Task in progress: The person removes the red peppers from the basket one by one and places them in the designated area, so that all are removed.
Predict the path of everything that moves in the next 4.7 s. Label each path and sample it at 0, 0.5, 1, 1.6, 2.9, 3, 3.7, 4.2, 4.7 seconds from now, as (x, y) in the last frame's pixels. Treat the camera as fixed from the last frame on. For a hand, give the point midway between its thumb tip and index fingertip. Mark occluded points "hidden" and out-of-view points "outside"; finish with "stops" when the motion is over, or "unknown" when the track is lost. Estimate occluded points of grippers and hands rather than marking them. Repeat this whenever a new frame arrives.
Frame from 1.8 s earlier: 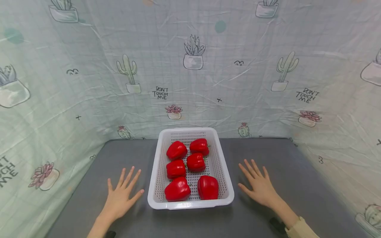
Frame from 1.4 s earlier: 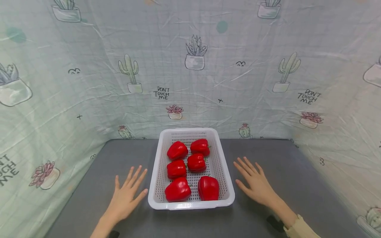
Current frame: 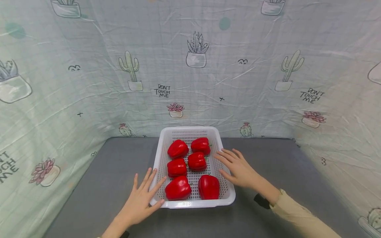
red bell pepper: (209, 187) (209, 187) (209, 187) (209, 187) (208, 187) (208, 188) (209, 188) (209, 182) (211, 173)
right hand: (216, 165) (209, 170) (206, 180) (202, 186) (203, 189) (203, 189) (202, 189) (203, 185) (204, 177)

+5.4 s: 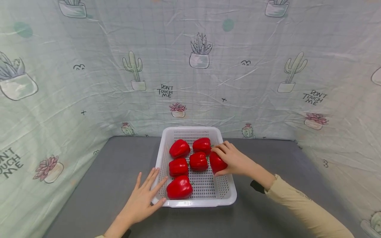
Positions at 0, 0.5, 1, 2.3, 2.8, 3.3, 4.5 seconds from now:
red bell pepper: (218, 162) (229, 148) (236, 142) (239, 141) stops
right hand: (213, 164) (223, 150) (229, 144) (232, 141) (232, 143) (231, 144) (234, 142)

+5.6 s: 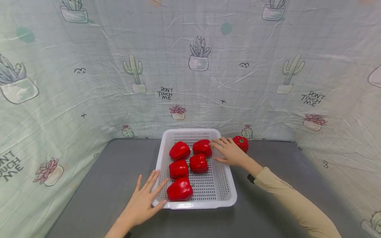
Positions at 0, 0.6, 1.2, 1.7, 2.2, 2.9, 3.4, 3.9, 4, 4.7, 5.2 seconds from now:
red bell pepper: (199, 164) (199, 164) (199, 164) (199, 164) (199, 165) (199, 166) (202, 163) (203, 161) (203, 160) (207, 152) (214, 144)
right hand: (211, 152) (201, 162) (198, 164) (197, 165) (197, 166) (198, 167) (200, 165) (201, 164) (201, 163) (204, 157) (209, 153)

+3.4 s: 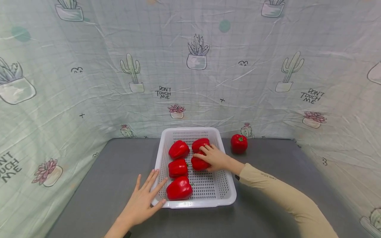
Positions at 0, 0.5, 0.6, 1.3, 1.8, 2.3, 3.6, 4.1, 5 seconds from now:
red bell pepper: (201, 162) (202, 160) (202, 160) (206, 151) (212, 144) (220, 142) (248, 141) (257, 138) (256, 139)
right hand: (199, 164) (200, 163) (200, 162) (203, 156) (208, 152) (214, 152) (243, 145) (255, 139) (252, 140)

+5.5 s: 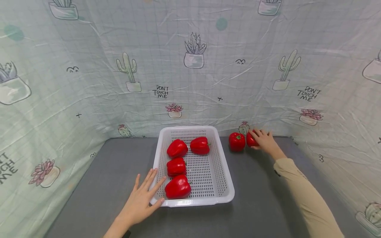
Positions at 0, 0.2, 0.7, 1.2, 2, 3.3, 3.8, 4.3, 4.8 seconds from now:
right hand: (250, 139) (250, 141) (248, 144) (248, 144) (250, 143) (229, 143) (212, 150) (205, 149) (200, 146)

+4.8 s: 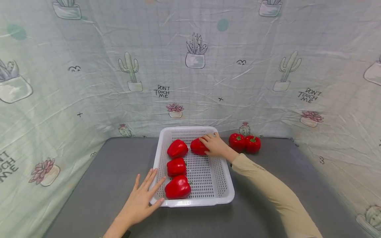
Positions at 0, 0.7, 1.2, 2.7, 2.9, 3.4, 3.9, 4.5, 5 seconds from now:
red bell pepper: (199, 147) (200, 147) (200, 148) (207, 146) (209, 145) (213, 142) (223, 139) (238, 141) (255, 140)
right hand: (201, 146) (199, 146) (200, 146) (202, 149) (204, 148) (207, 147) (217, 147) (235, 142) (251, 141)

